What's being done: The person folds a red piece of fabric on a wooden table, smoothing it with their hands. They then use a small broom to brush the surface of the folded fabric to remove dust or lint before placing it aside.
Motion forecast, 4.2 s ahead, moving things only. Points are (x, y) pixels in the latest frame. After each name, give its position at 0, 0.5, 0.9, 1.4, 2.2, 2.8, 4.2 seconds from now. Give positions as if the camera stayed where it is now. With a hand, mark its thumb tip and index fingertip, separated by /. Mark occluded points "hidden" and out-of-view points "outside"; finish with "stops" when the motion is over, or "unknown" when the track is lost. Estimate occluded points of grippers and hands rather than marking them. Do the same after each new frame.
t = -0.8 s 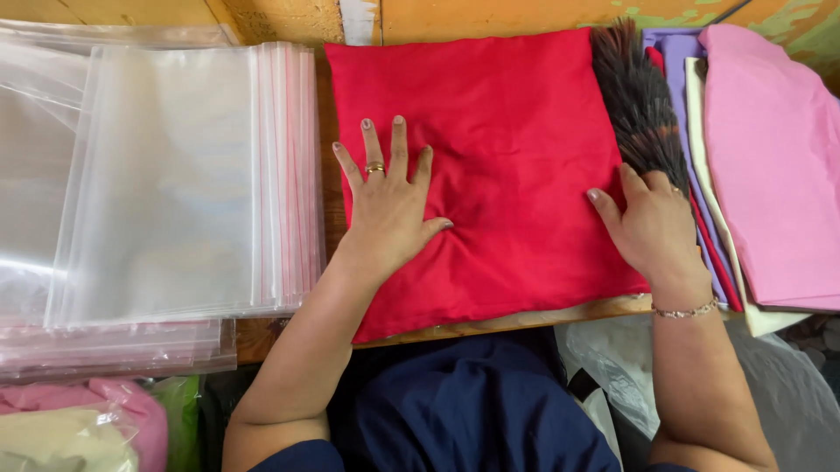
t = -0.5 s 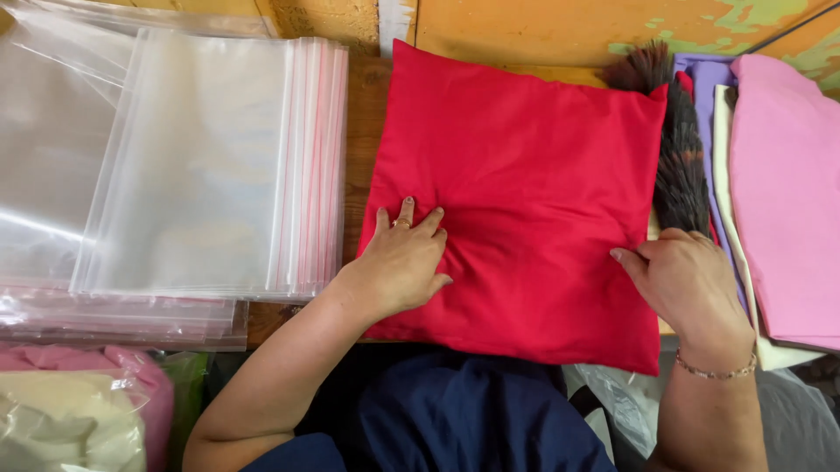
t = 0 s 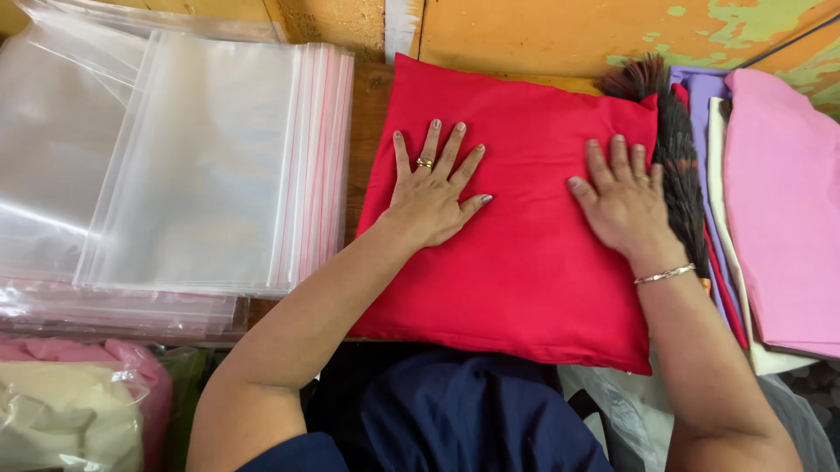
dark feather duster with orange handle: (679, 189) (679, 189) (679, 189) (679, 189) (734, 180) (645, 184) (526, 250)
left hand: (489, 194)/(482, 146) (494, 194)/(487, 143) (493, 195)/(487, 143) (490, 195)/(484, 146) (498, 192)/(460, 105) (503, 192)/(472, 114) (478, 189)/(479, 146)
right hand: (569, 182)/(587, 147) (553, 207)/(573, 167) (542, 217)/(555, 175) (523, 162)/(529, 126) (743, 224)/(756, 218) (671, 227)/(651, 177) (585, 304)/(561, 251)

